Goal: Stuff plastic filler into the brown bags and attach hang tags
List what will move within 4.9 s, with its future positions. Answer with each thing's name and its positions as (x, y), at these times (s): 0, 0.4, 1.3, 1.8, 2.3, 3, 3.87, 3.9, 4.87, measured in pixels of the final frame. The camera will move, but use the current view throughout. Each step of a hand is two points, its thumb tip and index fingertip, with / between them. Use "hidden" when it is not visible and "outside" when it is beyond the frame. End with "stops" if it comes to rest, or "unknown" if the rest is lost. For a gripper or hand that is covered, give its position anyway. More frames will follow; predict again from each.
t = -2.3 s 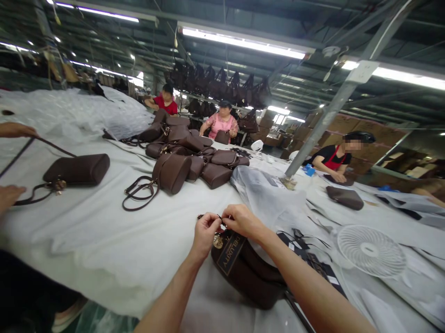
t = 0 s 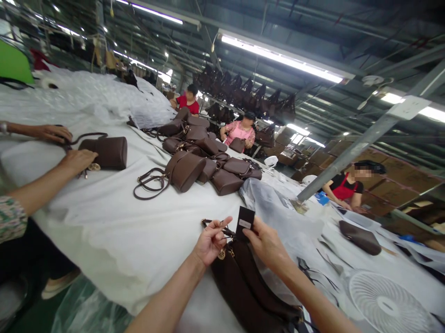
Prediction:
brown zippered handbag: (249, 291) (249, 289) (243, 288) (242, 291) (252, 287) (279, 303) (258, 287) (257, 284) (253, 288)
black hang tag: (245, 224) (238, 222) (219, 243) (207, 266) (189, 297) (243, 293) hidden hidden (212, 283)
left hand: (223, 229)/(219, 228) (221, 222)/(218, 229) (221, 229)/(224, 231) (221, 231)/(228, 232) (176, 239)/(175, 240) (288, 219)/(282, 210) (232, 178)/(228, 184) (228, 176)/(225, 182) (272, 196)/(270, 204)
right hand: (245, 229)/(241, 226) (236, 221)/(235, 227) (223, 233)/(224, 239) (224, 242)/(223, 239) (251, 271)/(247, 256) (273, 228)/(289, 194) (297, 285)/(287, 285) (307, 279)/(298, 281) unknown

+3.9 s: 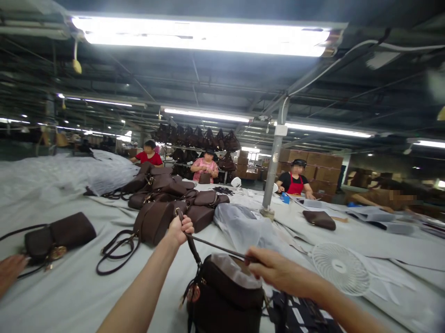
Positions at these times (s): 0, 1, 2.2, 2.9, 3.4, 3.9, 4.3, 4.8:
brown zippered handbag: (227, 299) (224, 303) (226, 294) (229, 290) stops
black hang tag: hidden (185, 317) (194, 321) (205, 312) (207, 309) (209, 306) (211, 306) (207, 313)
left hand: (188, 213)/(185, 219) (218, 216)/(219, 223) (236, 250)/(230, 247) (222, 242)/(212, 249) unknown

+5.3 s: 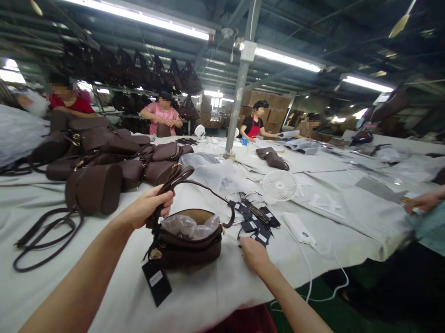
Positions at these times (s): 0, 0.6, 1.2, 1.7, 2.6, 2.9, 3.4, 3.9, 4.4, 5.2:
brown zippered handbag: (188, 242) (181, 249) (175, 243) (184, 246) (195, 249) (195, 249) (195, 248) (196, 247) (194, 244) (198, 237)
black hang tag: (157, 281) (155, 270) (158, 270) (161, 270) (164, 277) (164, 278) (165, 277) (166, 275) (164, 269) (167, 264)
white wrapping strip: (226, 236) (201, 227) (185, 211) (187, 205) (195, 198) (196, 196) (197, 199) (197, 198) (195, 186) (194, 176)
left hand: (178, 194)/(170, 197) (184, 202)/(192, 195) (187, 204)/(186, 178) (187, 189)/(194, 195) (192, 196)/(195, 186) (193, 197)/(195, 192) (194, 202)/(199, 195) (192, 202)/(196, 200) (190, 195)/(190, 202) (198, 194)/(198, 191)
right hand: (246, 246)/(242, 248) (184, 206)/(188, 213) (181, 188)/(182, 192) (184, 208)/(186, 202) (191, 195)/(199, 190) (192, 196)/(195, 190) (192, 195)/(197, 192) (196, 196)/(193, 193) (196, 167)/(194, 171) (189, 200)/(188, 171)

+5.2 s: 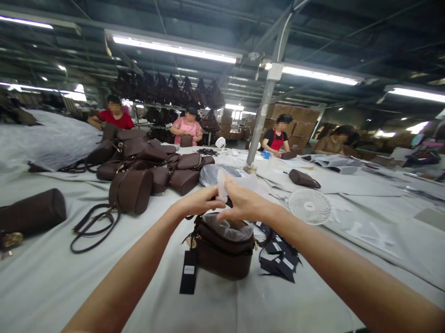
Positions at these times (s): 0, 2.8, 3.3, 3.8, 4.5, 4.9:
brown zippered handbag: (224, 249) (225, 241) (229, 248) (237, 255) (237, 251) (239, 251)
left hand: (225, 205)/(225, 203) (232, 263)/(234, 269) (226, 257)/(225, 259) (226, 260)/(224, 255) (256, 251)/(251, 248) (236, 219)/(234, 223)

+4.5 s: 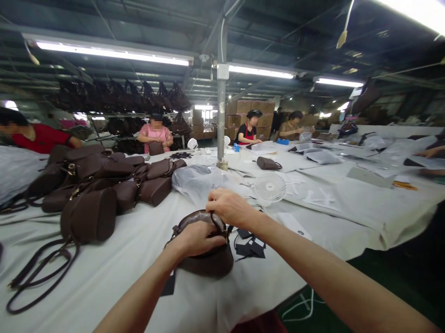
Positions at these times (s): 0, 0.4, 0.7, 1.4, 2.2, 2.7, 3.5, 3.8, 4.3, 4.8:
brown zippered handbag: (204, 247) (207, 247) (206, 246) (207, 244) (207, 246) (204, 248) (221, 263) (230, 261) (217, 262) (220, 261)
black hang tag: (168, 284) (168, 284) (168, 284) (168, 284) (168, 272) (166, 269) (167, 264) (167, 283) (167, 288) (181, 291)
left hand: (221, 242)/(219, 240) (201, 217)/(202, 221) (185, 214)/(187, 215) (184, 219)/(186, 211) (217, 230)/(222, 230) (219, 232)/(223, 235) (195, 225)/(197, 229) (198, 235)/(196, 241) (200, 263)/(208, 241) (216, 263)/(217, 252)
right hand: (212, 208)/(210, 213) (227, 214)/(231, 215) (205, 221)/(200, 214) (224, 237)/(217, 217) (225, 227)/(224, 224) (221, 246)/(229, 223) (232, 251)/(235, 246) (253, 242)/(252, 238) (228, 242)/(218, 236) (228, 238)/(219, 240)

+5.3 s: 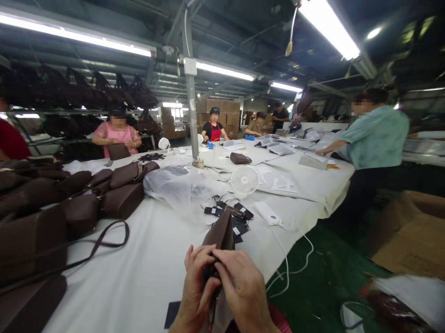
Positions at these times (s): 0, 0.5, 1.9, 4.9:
brown zippered handbag: (218, 245) (191, 247) (195, 244) (241, 169)
brown handbag with long strap: (29, 307) (29, 307) (29, 307) (89, 324)
left hand: (212, 275)/(214, 260) (202, 274)/(199, 260) (211, 261)/(202, 240) (18, 299)/(12, 303)
right hand: (220, 262)/(210, 252) (206, 268)/(201, 251) (211, 240)/(212, 247) unknown

